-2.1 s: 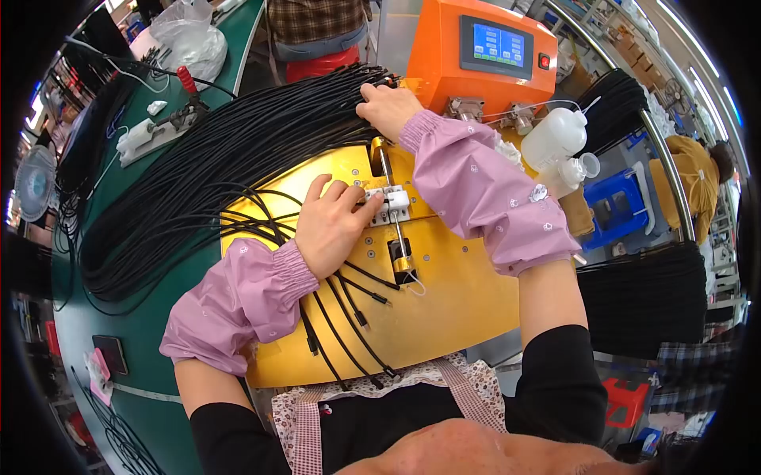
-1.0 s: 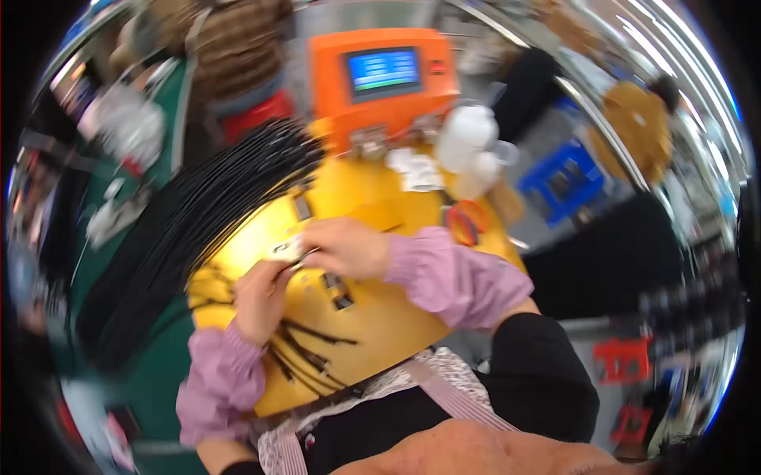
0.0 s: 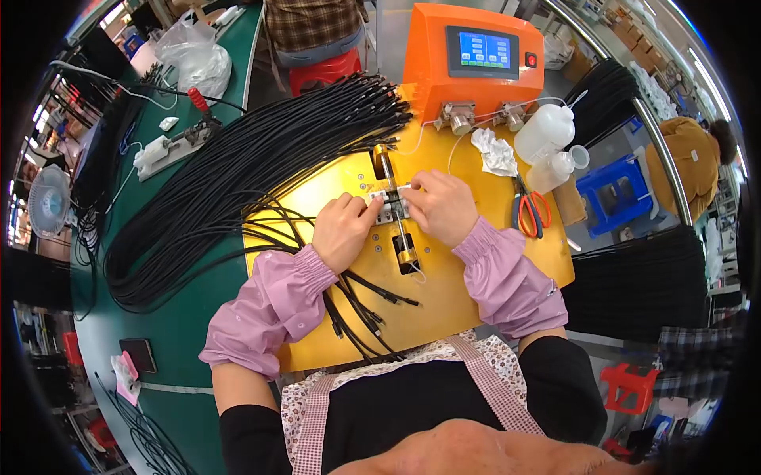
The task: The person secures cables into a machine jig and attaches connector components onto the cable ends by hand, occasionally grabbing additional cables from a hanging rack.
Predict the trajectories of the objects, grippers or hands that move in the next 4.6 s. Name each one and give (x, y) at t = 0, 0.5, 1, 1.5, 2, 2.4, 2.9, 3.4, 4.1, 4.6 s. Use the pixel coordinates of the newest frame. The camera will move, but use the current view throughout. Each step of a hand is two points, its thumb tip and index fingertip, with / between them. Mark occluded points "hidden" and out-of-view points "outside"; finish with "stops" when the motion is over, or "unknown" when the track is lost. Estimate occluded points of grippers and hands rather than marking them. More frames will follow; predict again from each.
black cable with connector: hidden hidden (326, 188) (332, 188) (294, 207) (297, 199) (299, 199) (297, 199) (288, 219) hidden
left hand: (368, 214)/(377, 199) (370, 215)/(376, 199) (367, 211)/(377, 196) (363, 253)/(378, 240) (372, 209)/(375, 204) (369, 206)/(375, 199) (371, 213)/(381, 201) (369, 213)/(378, 199) (368, 237)/(383, 224) (374, 217)/(373, 214)
right hand: (414, 197)/(410, 194) (398, 136)/(396, 135) (414, 173)/(413, 171) (416, 178)/(413, 176) (409, 195)/(407, 194) (405, 195)/(403, 194) (389, 133)/(392, 134) (394, 125)/(399, 127) (387, 121)/(385, 116) (410, 202)/(407, 202)

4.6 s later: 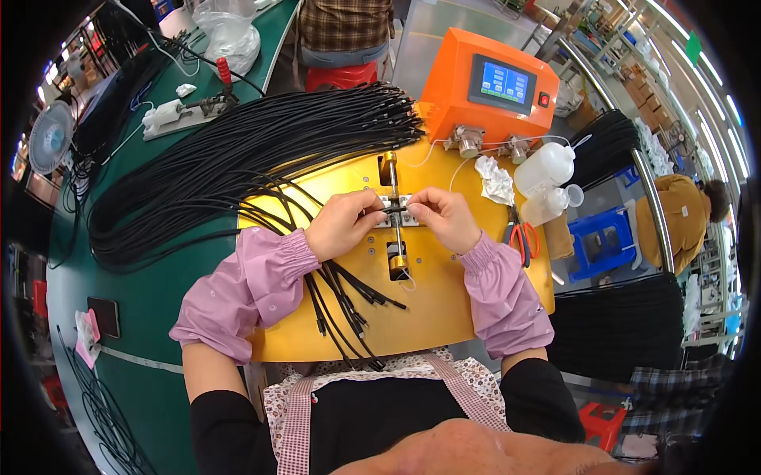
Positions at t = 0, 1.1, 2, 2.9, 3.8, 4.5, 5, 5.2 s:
left hand: (377, 217)/(376, 214) (372, 216)/(382, 197) (365, 209)/(383, 199) (383, 223)/(381, 227) (383, 227)/(381, 231) (383, 230)/(378, 239) stops
right hand: (414, 209)/(410, 209) (402, 148)/(405, 145) (416, 201)/(416, 215) (406, 219)/(409, 221) (401, 226)/(405, 229) (398, 227)/(403, 230) (402, 217)/(404, 233) (399, 222)/(403, 239)

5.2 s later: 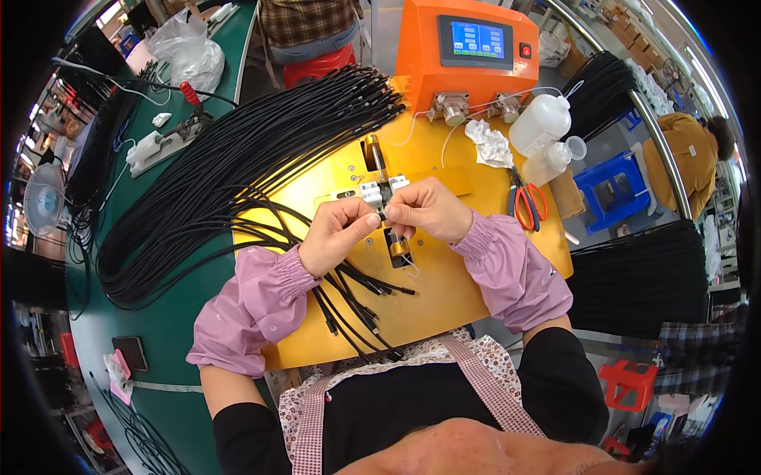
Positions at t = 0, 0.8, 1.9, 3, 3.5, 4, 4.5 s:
black cable with connector: (287, 208) (284, 190) (282, 184) (280, 196) (290, 183) (300, 170) (301, 170)
left hand: (375, 220)/(373, 230) (358, 197)/(355, 196) (344, 199)/(330, 213) (369, 191)/(369, 174) (374, 196)/(373, 201) (366, 202)/(373, 195) (363, 205)/(369, 191)
right hand: (386, 210)/(394, 226) (434, 150)/(427, 167) (420, 176)/(424, 180) (393, 196)/(387, 189) (402, 193)/(401, 193) (401, 190)/(401, 189) (377, 125)/(378, 123)

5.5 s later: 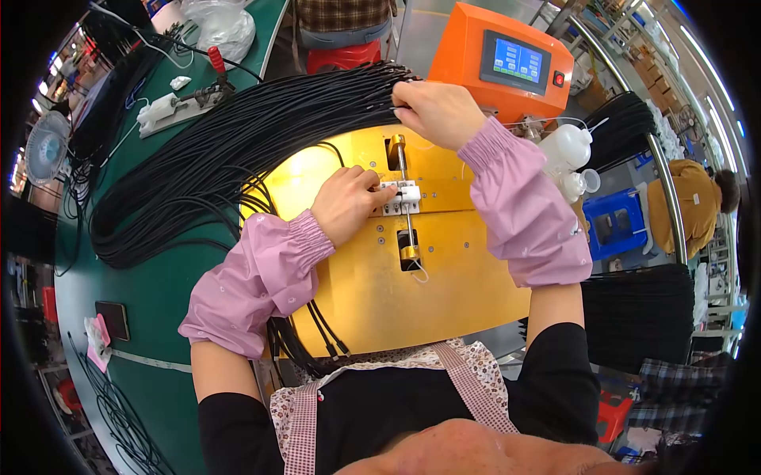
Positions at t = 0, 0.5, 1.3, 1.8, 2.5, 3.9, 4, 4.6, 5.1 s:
black cable with connector: (329, 145) (341, 310) stops
black cable with connector: (357, 114) (292, 185) (298, 180) (299, 183) (306, 169) (356, 283) stops
black cable with connector: hidden hidden hidden hidden (350, 149) (326, 155) (328, 153) (377, 277) (377, 277)
black cable with connector: hidden hidden hidden hidden hidden (357, 148) (359, 150) (313, 167) (317, 161)
left hand: (375, 198)/(389, 187) (382, 207)/(390, 198) (377, 200)/(386, 186) (379, 201)/(385, 186) (377, 200)/(383, 189) (379, 199)/(382, 187) (380, 199)/(385, 187) (381, 209)/(379, 209) (388, 201)/(394, 195)
right hand: (404, 106)/(410, 103) (409, 211)/(407, 205) (423, 191)/(422, 190) (432, 111)/(428, 108) (449, 171)/(452, 168) (450, 170)/(452, 164) (453, 171)/(456, 164) (417, 213)/(414, 209) (426, 199)/(421, 194)

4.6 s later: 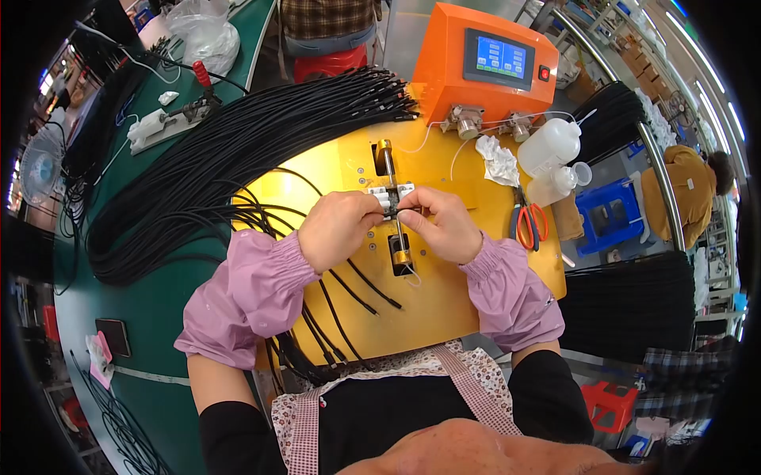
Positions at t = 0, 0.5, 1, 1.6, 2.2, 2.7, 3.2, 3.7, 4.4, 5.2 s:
black cable with connector: (300, 177) (304, 171) (312, 169) (312, 169) (309, 172) (377, 274) stops
black cable with connector: hidden hidden hidden (365, 120) (359, 174) (299, 184) (294, 188) (281, 188) (346, 317) (346, 317)
black cable with connector: hidden hidden hidden hidden (341, 147) (341, 147) (340, 147) (321, 169) (294, 185) (294, 188)
left hand: (369, 216)/(368, 216) (376, 207)/(381, 200) (368, 207)/(377, 193) (368, 207)/(373, 193) (362, 209)/(377, 193) (370, 207)/(378, 198) (372, 207)/(370, 198) (368, 206)/(372, 194) (361, 222)/(375, 208) (370, 208)/(378, 192)
right hand: (405, 218)/(403, 214) (414, 203)/(409, 199) (412, 175)/(415, 178) (412, 112)/(414, 106) (431, 190)/(432, 185) (410, 198)/(412, 196) (391, 124)/(388, 122) (413, 170)/(415, 166) (408, 197)/(406, 196) (384, 117)/(387, 117)

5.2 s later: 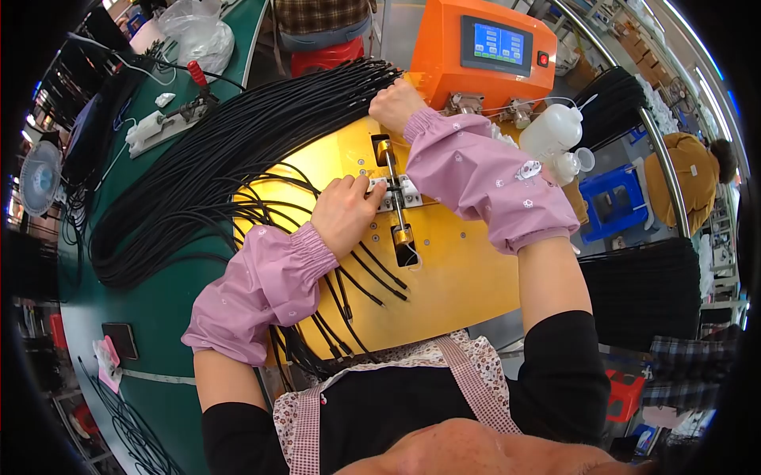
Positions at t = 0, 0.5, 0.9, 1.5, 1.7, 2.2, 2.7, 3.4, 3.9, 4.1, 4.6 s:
black cable with connector: (294, 182) (292, 182) (285, 183) (282, 184) (281, 184) (300, 189) (294, 187) (377, 271) stops
black cable with connector: (333, 132) (339, 142) (330, 157) (333, 159) (332, 158) (329, 159) (335, 153) (295, 178) (303, 168) stops
left hand: (371, 199)/(379, 183) (370, 198)/(371, 187) (373, 192)/(377, 195) (376, 199)/(386, 210) (378, 200)/(385, 210) (392, 221)/(396, 229) (383, 224)/(390, 234) (385, 202)/(381, 203) (375, 195)/(382, 193) (368, 198)/(378, 191) (371, 198)/(384, 182)
right hand: (383, 107)/(386, 107) (423, 128)/(424, 125) (429, 160)/(423, 156) (429, 164)/(423, 165) (428, 165)/(423, 165) (393, 181)/(386, 172) (410, 167)/(397, 168) (411, 184)/(408, 186) (408, 184)/(407, 183) (409, 186)/(406, 183) (392, 108)/(397, 113)

